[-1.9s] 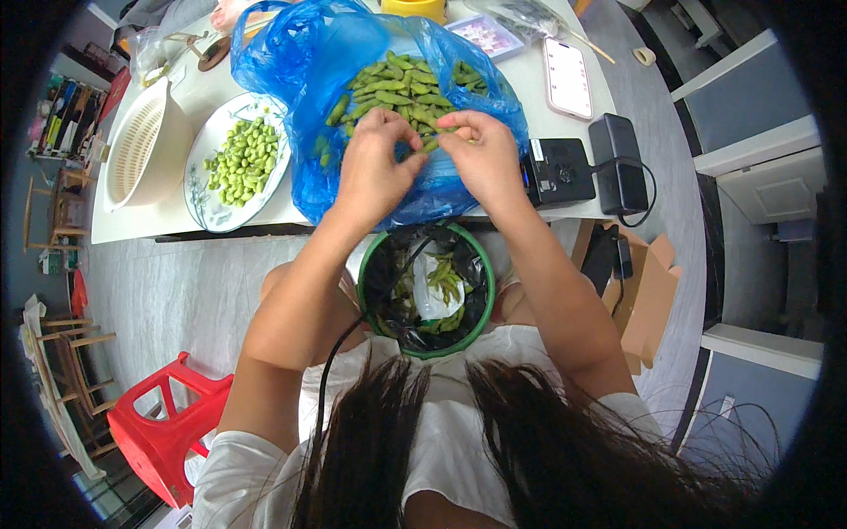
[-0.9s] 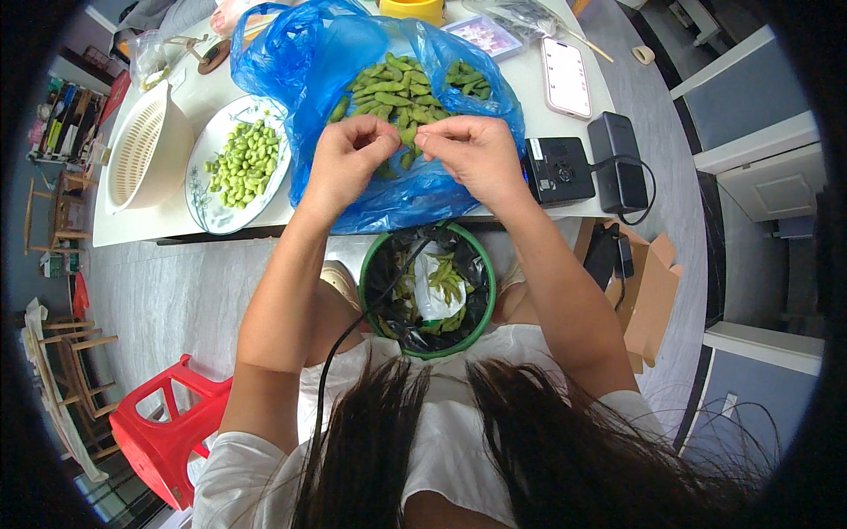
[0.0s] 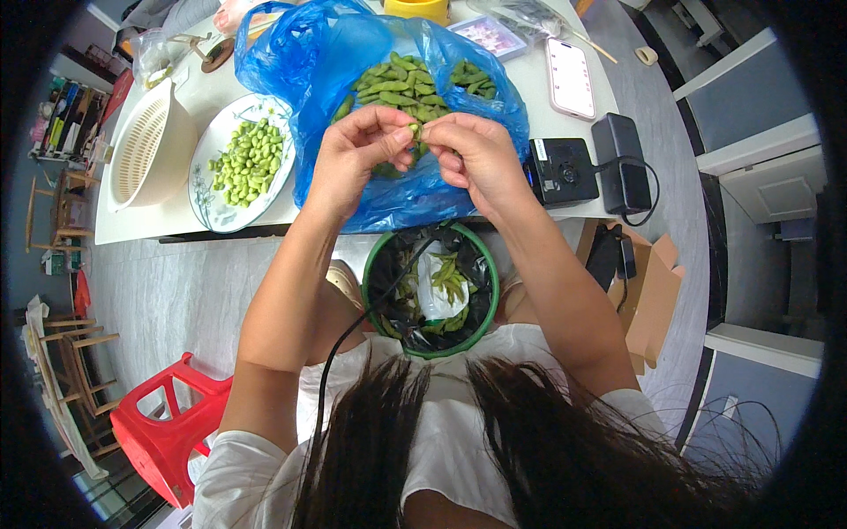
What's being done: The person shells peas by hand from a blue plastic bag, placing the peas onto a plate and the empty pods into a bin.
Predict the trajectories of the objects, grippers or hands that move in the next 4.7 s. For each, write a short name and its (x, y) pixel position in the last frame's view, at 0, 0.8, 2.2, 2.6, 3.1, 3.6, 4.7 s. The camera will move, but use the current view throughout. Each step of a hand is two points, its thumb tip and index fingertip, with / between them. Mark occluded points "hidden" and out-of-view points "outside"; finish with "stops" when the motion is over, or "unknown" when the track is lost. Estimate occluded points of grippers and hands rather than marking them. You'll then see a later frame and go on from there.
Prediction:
left hand: (411, 134)/(410, 126) (410, 180)/(409, 169) (414, 145)/(410, 129) (418, 154)/(406, 144) (421, 152)/(411, 141) (414, 145)/(407, 136) (395, 160)/(384, 149)
right hand: (430, 129)/(429, 138) (428, 138)/(430, 145) (424, 136)/(425, 137) (425, 143)/(423, 145) (431, 138)/(428, 141) (433, 130)/(427, 137) (430, 167)/(427, 160)

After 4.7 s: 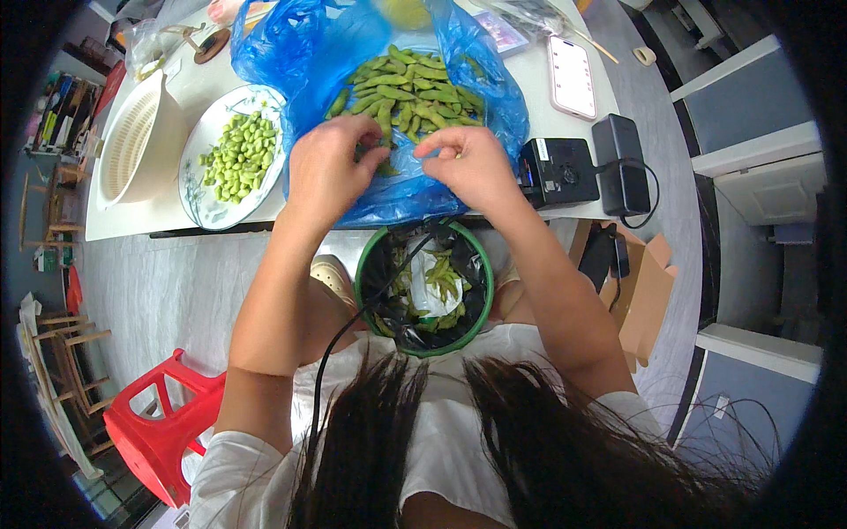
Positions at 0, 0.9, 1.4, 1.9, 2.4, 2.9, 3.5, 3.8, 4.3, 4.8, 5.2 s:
green pea pod: hidden (407, 122) (412, 137) (421, 127) (411, 126) (415, 151) hidden hidden hidden hidden hidden
left hand: (392, 157)/(380, 145) (406, 127)/(407, 114) (404, 147)/(393, 128) (413, 137)/(409, 121) (396, 128)/(398, 124) (410, 163)/(415, 162) (415, 147)/(420, 130) (414, 129)/(416, 122) (399, 128)/(395, 126) (411, 136)/(406, 133) (418, 143)/(412, 131)
right hand: (427, 164)/(424, 156) (427, 130)/(421, 131) (425, 137)/(421, 137) (430, 130)/(430, 132) (426, 135)/(423, 135) (450, 113)/(439, 118) (445, 120)/(439, 108) (443, 121)/(438, 114) (426, 132)/(421, 132) (436, 133)/(438, 138) (433, 132)/(434, 138)

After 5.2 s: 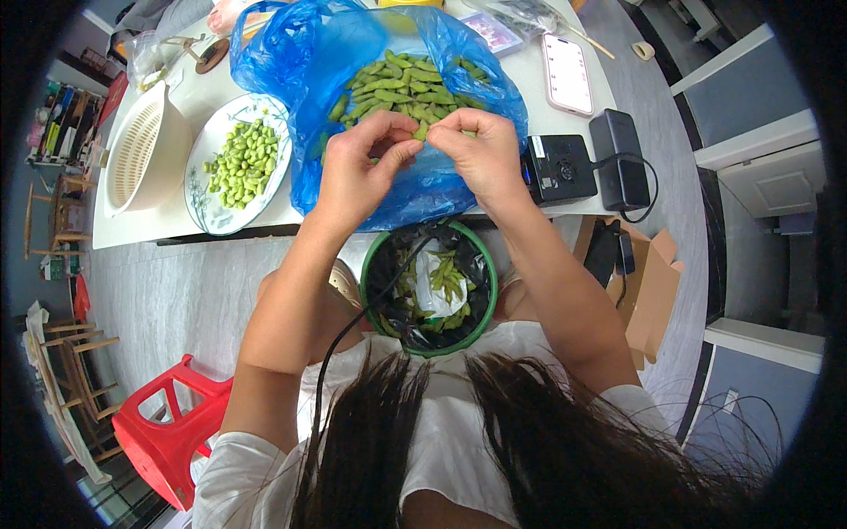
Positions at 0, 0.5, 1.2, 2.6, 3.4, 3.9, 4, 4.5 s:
green pea pod: (421, 131) (410, 130) (407, 197) hidden hidden hidden hidden hidden
long green pea pod: hidden hidden hidden (396, 124) (405, 127) (399, 135) (400, 134) (415, 147)
handful of shelled peas: hidden hidden hidden hidden (441, 149) (434, 155) (436, 155) (455, 169)
left hand: (416, 145)/(410, 133) (402, 140)/(401, 131) (404, 211)/(396, 184) (385, 137)/(382, 123) (393, 155)/(392, 138) (394, 163)/(390, 137) (396, 164)/(393, 137) (408, 179)/(407, 151)
right hand: (431, 134)/(432, 139) (421, 133)/(422, 138) (403, 136)/(393, 142) (404, 139)/(400, 152) (413, 142)/(415, 144) (410, 150)/(412, 146) (411, 149)/(414, 146) (429, 163)/(434, 158)

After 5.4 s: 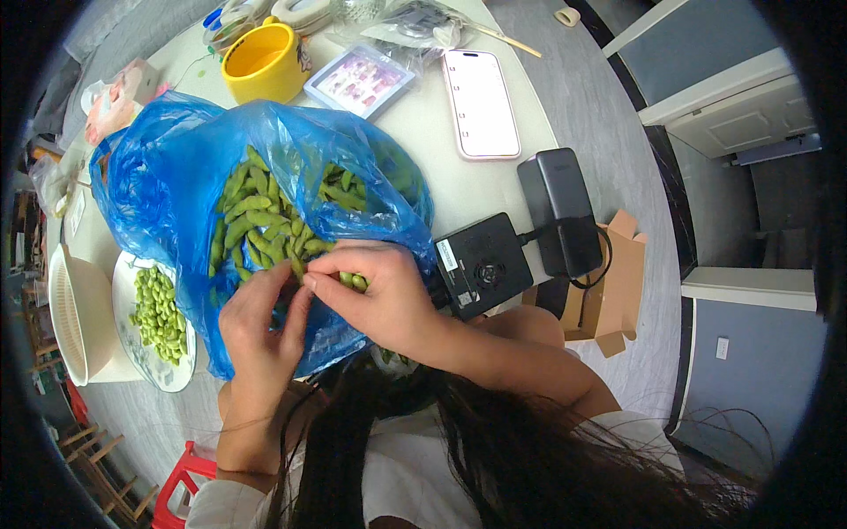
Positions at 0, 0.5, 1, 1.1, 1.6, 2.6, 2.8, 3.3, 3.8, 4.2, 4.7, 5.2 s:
long green pea pod: (296, 264) (298, 260) (302, 270) (307, 269) (305, 250) (290, 250) (269, 239) (275, 243) (275, 251) (274, 244) (262, 244) (371, 380)
handful of shelled peas: (352, 280) (350, 280) (359, 281) (361, 277) (365, 244) hidden hidden (338, 267) (339, 278) (334, 274) (330, 283) (358, 257)
left hand: (305, 291)/(289, 269) (304, 286)/(291, 267) (308, 294)/(293, 271) (310, 294)/(294, 268) (315, 276)/(300, 252) (271, 262)/(277, 261) (242, 257)/(257, 264) (234, 263)/(263, 254) (250, 269)/(261, 271) (263, 260)/(264, 261) (258, 264)/(258, 262) (356, 419)/(344, 389)
right hand: (316, 279)/(318, 274) (314, 278)/(319, 268) (317, 283)/(325, 274) (316, 279)/(326, 273) (316, 256)/(321, 243) (310, 240)/(312, 252) (294, 240)/(299, 247) (304, 239)/(301, 246) (303, 248)/(303, 257) (299, 243)/(295, 252) (290, 255)/(286, 255) (316, 234)/(305, 237)

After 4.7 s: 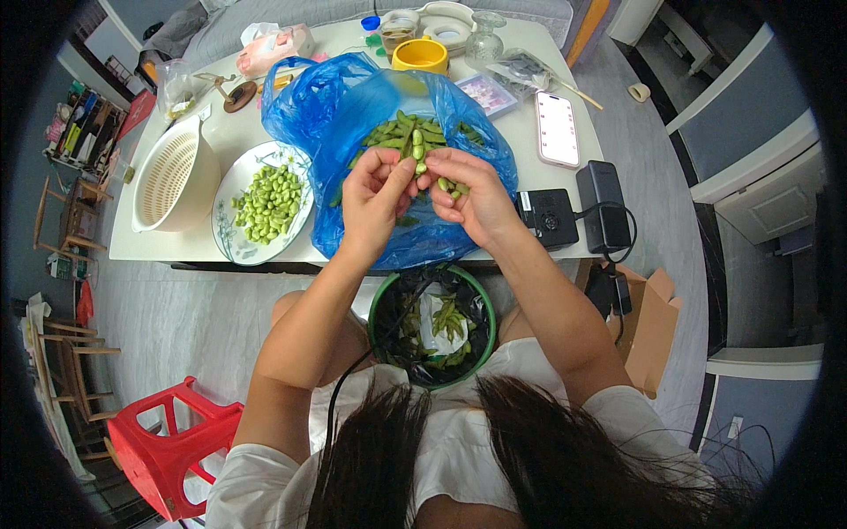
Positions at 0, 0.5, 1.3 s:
long green pea pod: (418, 149) (460, 259) hidden
left hand: (409, 162)/(406, 164) (437, 290)/(436, 265) (400, 203)/(408, 173)
right hand: (438, 158)/(429, 163) (449, 160)/(438, 164) (425, 203)/(425, 194)

